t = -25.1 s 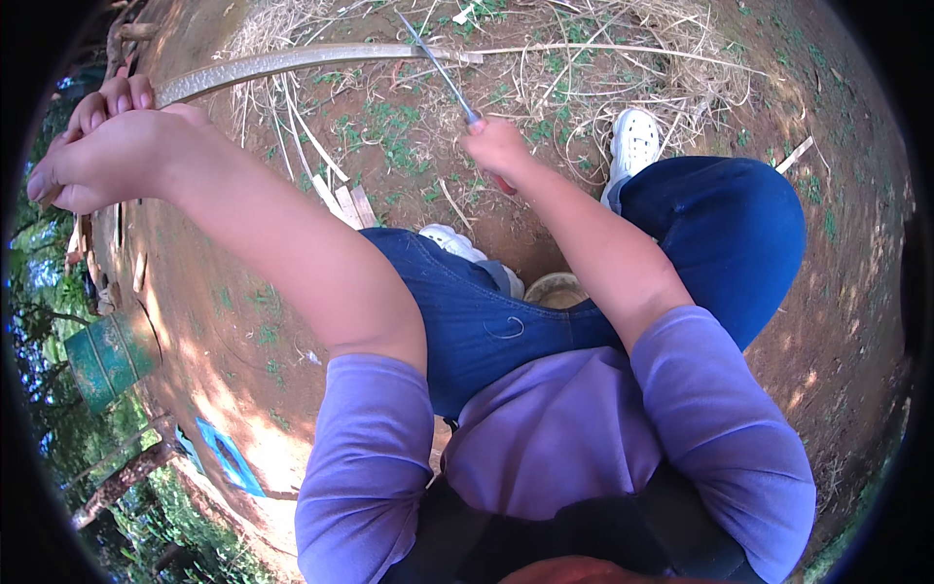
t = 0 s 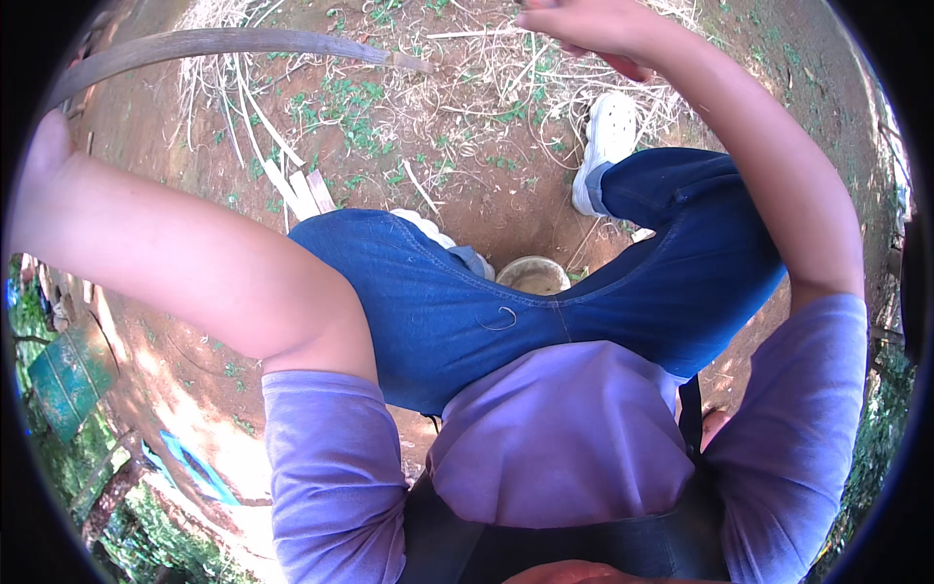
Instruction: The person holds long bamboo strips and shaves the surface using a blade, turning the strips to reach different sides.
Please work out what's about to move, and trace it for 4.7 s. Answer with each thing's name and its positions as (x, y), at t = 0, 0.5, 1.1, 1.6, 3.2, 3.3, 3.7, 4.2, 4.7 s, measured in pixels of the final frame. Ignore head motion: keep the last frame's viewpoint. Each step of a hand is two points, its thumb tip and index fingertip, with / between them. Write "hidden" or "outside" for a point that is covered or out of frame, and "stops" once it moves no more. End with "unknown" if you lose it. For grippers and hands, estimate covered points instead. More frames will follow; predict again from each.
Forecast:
long flat bamboo strip: hidden (172, 51) (94, 251) (300, 441) (334, 214) (334, 214) (335, 210) (331, 191) (320, 213)
knife with red handle: (620, 63) (591, 4) (410, 116) (427, 161) (437, 108) (437, 108) (440, 102) (470, 89) (447, 109)
thin pale bamboo sliver: (489, 32) (584, 34) stops
right hand: (552, 27)/(582, 42) (579, 41)/(589, 54) (475, 160)/(489, 190) (479, 192)/(490, 192) (473, 122)/(485, 125) (473, 120)/(487, 123) (475, 121)/(492, 126) (481, 118)/(501, 127) (480, 127)/(501, 129)

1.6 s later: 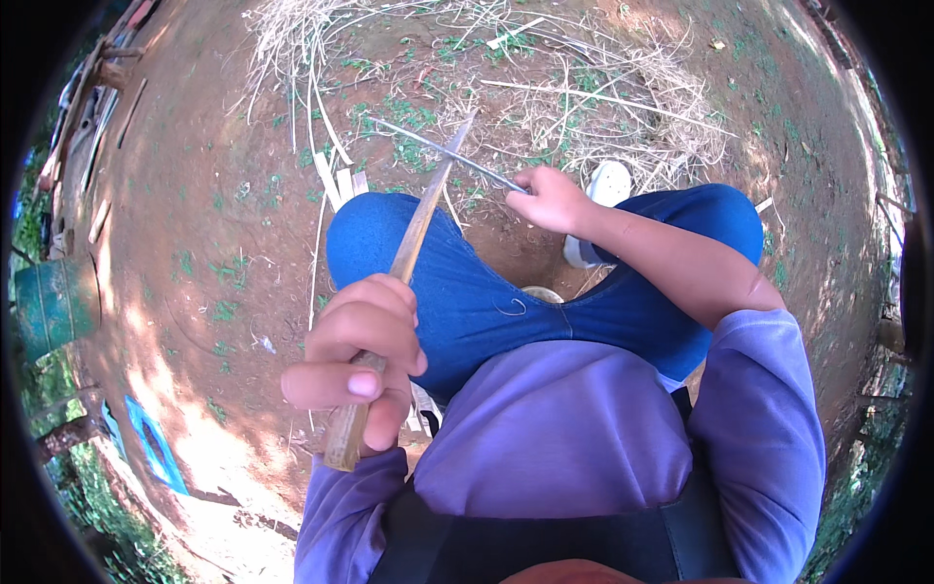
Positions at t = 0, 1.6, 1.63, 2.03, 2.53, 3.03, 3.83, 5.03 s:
long flat bamboo strip: (412, 245) (400, 186) (400, 186) (398, 186) (401, 169) (385, 185) (361, 184) (336, 183)
knife with red handle: (479, 168) (481, 141) (481, 141) (484, 138) (510, 131) (488, 144) (494, 124) (496, 134)
left hand: (388, 461)/(365, 376) (152, 377)/(205, 330) (148, 368)/(203, 323) (158, 341)/(185, 329) (120, 312)/(170, 278) (113, 307)/(169, 281) (60, 318)/(144, 326) (37, 351)/(120, 309)
right hand: (516, 199)/(523, 204) (509, 157)/(518, 163) (510, 156)/(519, 162) (510, 158)/(523, 166) (515, 157)/(530, 168) (514, 163)/(530, 170) (503, 148)/(519, 157) (512, 153)/(522, 162)

